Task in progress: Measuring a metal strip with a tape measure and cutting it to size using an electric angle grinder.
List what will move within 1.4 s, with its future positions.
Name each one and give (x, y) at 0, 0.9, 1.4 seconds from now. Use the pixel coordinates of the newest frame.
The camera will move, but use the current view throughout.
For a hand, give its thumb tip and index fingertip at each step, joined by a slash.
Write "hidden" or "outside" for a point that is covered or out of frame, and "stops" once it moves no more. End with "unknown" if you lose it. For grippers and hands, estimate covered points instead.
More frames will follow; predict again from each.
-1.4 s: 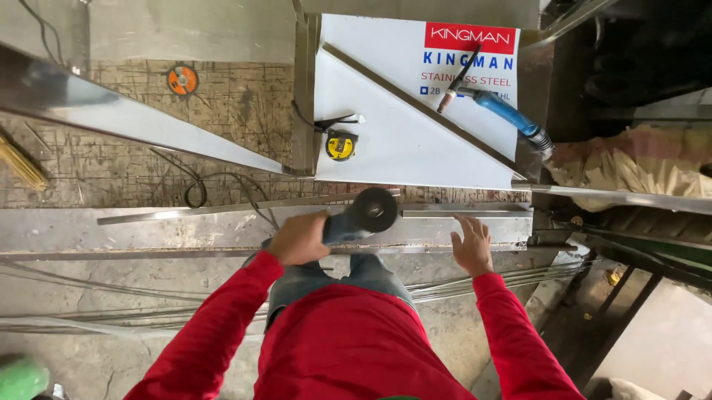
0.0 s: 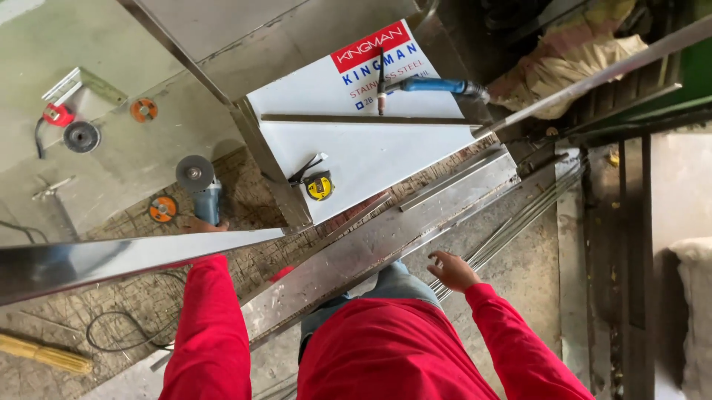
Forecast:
short metal strip: (454, 180) (448, 179) (373, 159)
left hand: (220, 217)/(183, 216) (377, 262)/(369, 257) (389, 222)/(371, 204)
right hand: (428, 265)/(427, 255) (441, 186)/(439, 178) (375, 187)/(370, 181)

